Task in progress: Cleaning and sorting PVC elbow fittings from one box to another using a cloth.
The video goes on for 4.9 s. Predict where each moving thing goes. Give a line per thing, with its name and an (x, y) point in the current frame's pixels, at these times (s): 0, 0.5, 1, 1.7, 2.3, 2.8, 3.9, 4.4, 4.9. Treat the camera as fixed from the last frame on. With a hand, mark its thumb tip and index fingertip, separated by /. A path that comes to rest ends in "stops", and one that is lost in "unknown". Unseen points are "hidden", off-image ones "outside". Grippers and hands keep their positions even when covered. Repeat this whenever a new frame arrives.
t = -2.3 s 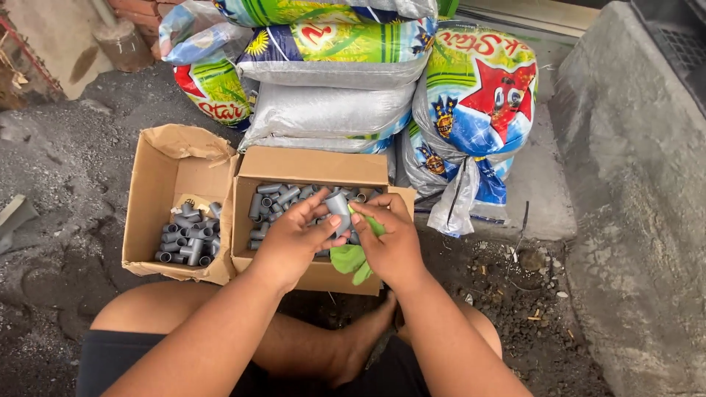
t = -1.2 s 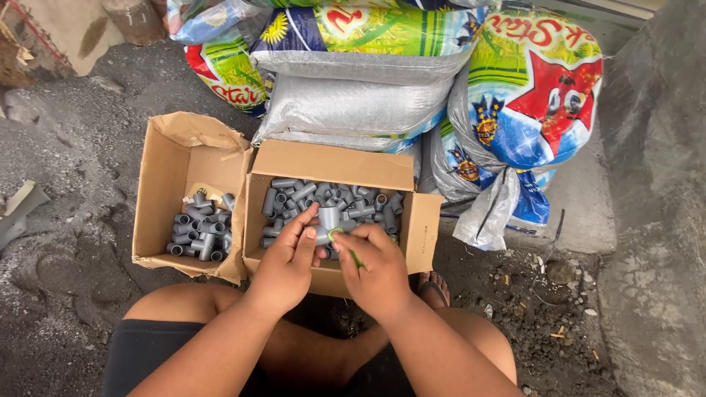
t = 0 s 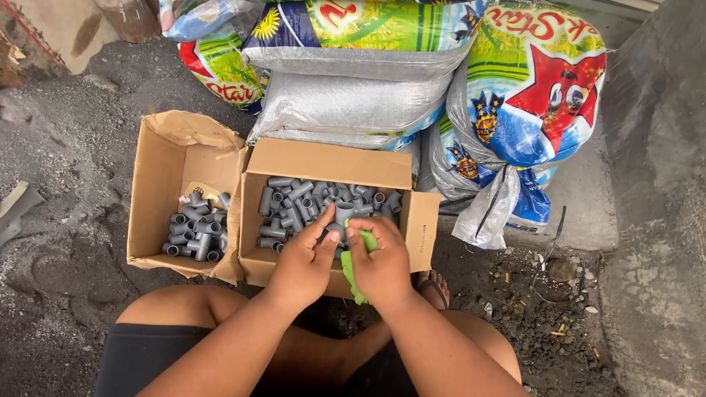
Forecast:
gray PVC tee fitting: (343, 219) (332, 218) (330, 225) (324, 229) (328, 237) (323, 230) (327, 229) (332, 225) (328, 234)
green cloth: (354, 265) (349, 260) (352, 268) (350, 249) (348, 258) (353, 254) (355, 254) (351, 259) (347, 265)
left hand: (333, 236)/(333, 206) (320, 237)/(314, 203) (317, 240)/(315, 208) (315, 242)/(309, 210) (321, 242)/(325, 212) (315, 243)/(309, 210) (315, 239)/(320, 218) (321, 237)/(329, 219) (323, 241)/(330, 227)
right hand: (355, 230)/(349, 222) (345, 234)/(341, 226) (353, 230)/(347, 219) (340, 238)/(336, 223) (342, 234)/(336, 223) (339, 243)/(331, 233) (338, 243)/(331, 232) (331, 251)/(328, 241) (337, 246)/(335, 236)

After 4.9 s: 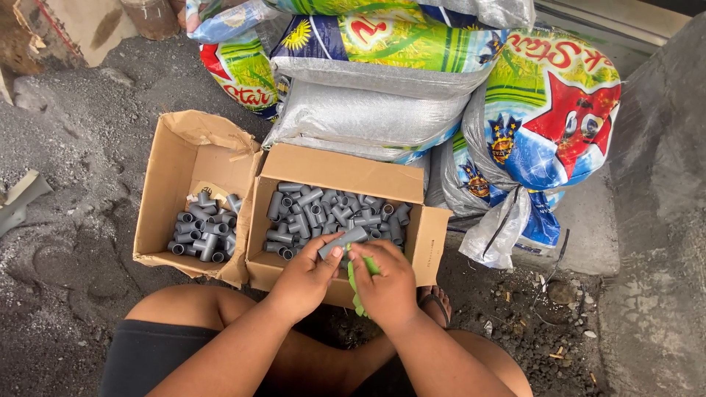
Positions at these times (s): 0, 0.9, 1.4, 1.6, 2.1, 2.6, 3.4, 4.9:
gray PVC tee fitting: (343, 243) (341, 238) (344, 240) (340, 241) (342, 251) (334, 255) (321, 263) (328, 257)
green cloth: (362, 276) (362, 265) (362, 286) (363, 271) (357, 277) (358, 282) (382, 262) (362, 263)
left hand: (338, 250)/(343, 236) (335, 246)/(338, 238) (345, 261)/(345, 243) (339, 259)/(339, 238) (334, 254)/(344, 258) (335, 266)/(335, 242) (326, 269)/(329, 254) (326, 251)/(329, 240)
right hand: (352, 255)/(351, 246) (349, 254)/(349, 244) (364, 247)/(364, 234) (350, 259)/(351, 243) (353, 252)/(351, 236) (356, 254)/(352, 240) (339, 262)/(335, 248) (341, 258)/(338, 244)

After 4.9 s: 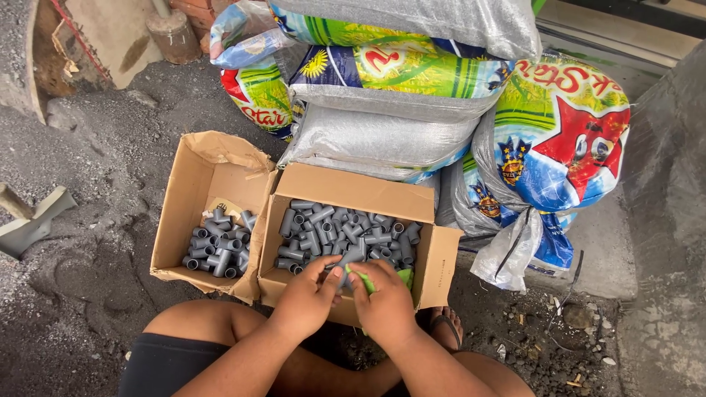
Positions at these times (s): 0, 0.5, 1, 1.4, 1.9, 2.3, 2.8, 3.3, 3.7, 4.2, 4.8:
gray PVC tee fitting: (341, 276) (347, 267) (342, 255) (340, 261) (339, 261) (346, 271) (347, 267) (347, 273) (348, 279) (340, 267) (336, 261)
green cloth: (375, 282) (369, 298) (395, 283) (395, 283) (371, 303) (370, 311) (373, 310) (372, 316) (374, 317) (371, 316) (371, 283)
left hand: (340, 270)/(342, 259) (339, 271)/(347, 266) (335, 267)/(338, 261) (336, 270)/(339, 264) (341, 277)/(337, 258) (344, 287)/(344, 260) (342, 283)/(344, 255) (338, 288)/(344, 260) (332, 291)/(352, 263) (338, 279)/(340, 249) (334, 271)/(333, 257)
right hand: (354, 277)/(351, 263) (360, 270)/(359, 260) (347, 283)/(343, 271) (352, 283)/(348, 273) (366, 269)/(363, 260) (366, 268)/(360, 260) (366, 266)/(360, 253) (369, 271)/(357, 260) (370, 272)/(354, 264) (356, 273)/(354, 265) (343, 279)/(342, 267)

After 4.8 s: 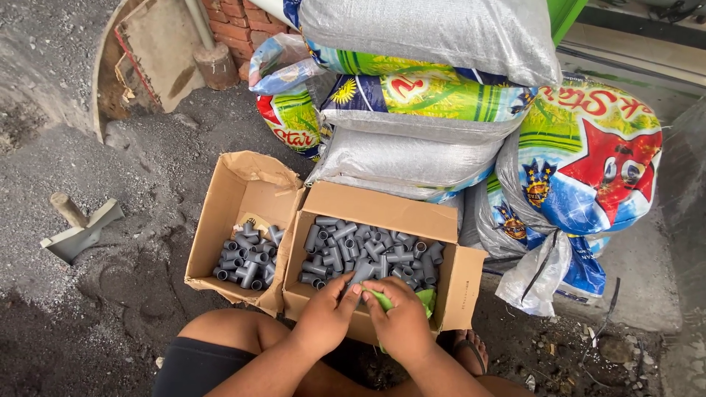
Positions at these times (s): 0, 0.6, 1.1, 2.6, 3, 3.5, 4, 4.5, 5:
gray PVC tee fitting: (360, 277) (361, 285) (362, 281) (286, 253) (241, 255) (259, 219) stops
green cloth: (393, 300) (397, 300) (396, 302) (407, 310) (405, 305) (429, 286) (461, 273) (457, 283) (432, 280)
gray PVC tee fitting: hidden hidden hidden hidden hidden hidden hidden (369, 290) (378, 269)
left hand: (358, 286)/(356, 272) (363, 288)/(363, 275) (359, 286)/(362, 273) (294, 261)/(282, 252) (262, 251)/(238, 251) (350, 262)/(343, 262) (381, 299)/(379, 282) (375, 293)/(375, 288) (373, 275)/(372, 266)
right hand: (366, 295)/(365, 283) (372, 301)/(366, 283) (364, 301)/(358, 287) (417, 264)/(426, 251) (413, 259)/(422, 245) (485, 242)/(489, 227) (511, 254)/(517, 240) (503, 265)/(503, 254) (442, 265)/(452, 247)

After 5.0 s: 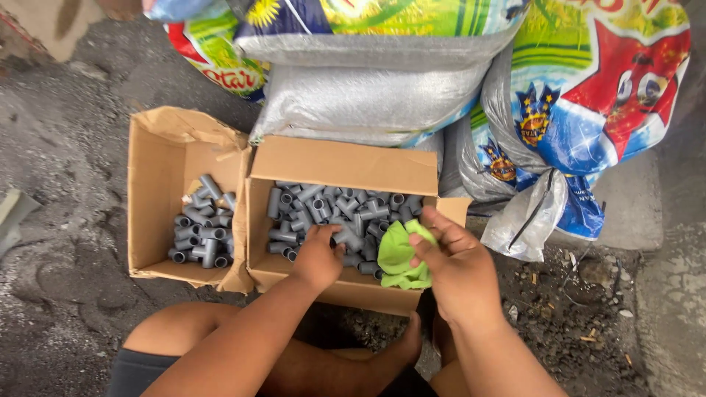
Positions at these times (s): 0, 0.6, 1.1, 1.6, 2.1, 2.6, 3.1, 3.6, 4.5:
green cloth: (404, 255) (390, 278) (393, 258) (395, 258) (398, 260) (399, 262) (396, 262) stops
gray PVC tee fitting: (346, 235) (316, 273) (332, 268) (331, 265) (324, 264) (326, 270) (325, 262) (331, 262) (325, 257)
left hand: (340, 244)/(340, 231) (309, 269)/(315, 245) (328, 281)/(332, 242) (327, 281)/(330, 243) (313, 257)/(326, 243) (321, 259)/(334, 249) (327, 263)/(326, 241) (328, 274)/(327, 241) (321, 263)/(324, 242)
right hand: (415, 236)/(426, 211) (326, 288)/(323, 265) (344, 269)/(343, 256) (338, 275)/(334, 262) (336, 271)/(334, 260) (334, 281)/(323, 277) (339, 275)/(333, 264) (347, 267)/(343, 255) (333, 275)/(331, 254)

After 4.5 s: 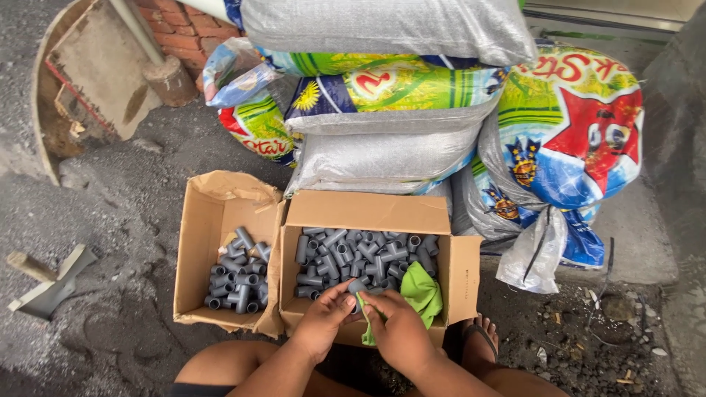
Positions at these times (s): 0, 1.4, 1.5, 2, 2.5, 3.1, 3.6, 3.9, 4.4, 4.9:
left hand: (353, 299)/(353, 282) (352, 296)/(351, 285) (353, 297)/(352, 287) (356, 297)/(356, 288) (360, 302)/(354, 277) (358, 303)/(349, 277) (360, 303)/(363, 286) (358, 303)/(363, 288) (351, 299)/(356, 288) (358, 305)/(355, 302)
right hand: (366, 309)/(362, 290) (353, 324)/(362, 282) (354, 319)/(362, 281) (363, 307)/(372, 284) (355, 319)/(366, 284) (352, 326)/(364, 289) (354, 320)/(372, 284) (355, 321)/(372, 289) (348, 330)/(367, 286) (354, 320)/(366, 286)

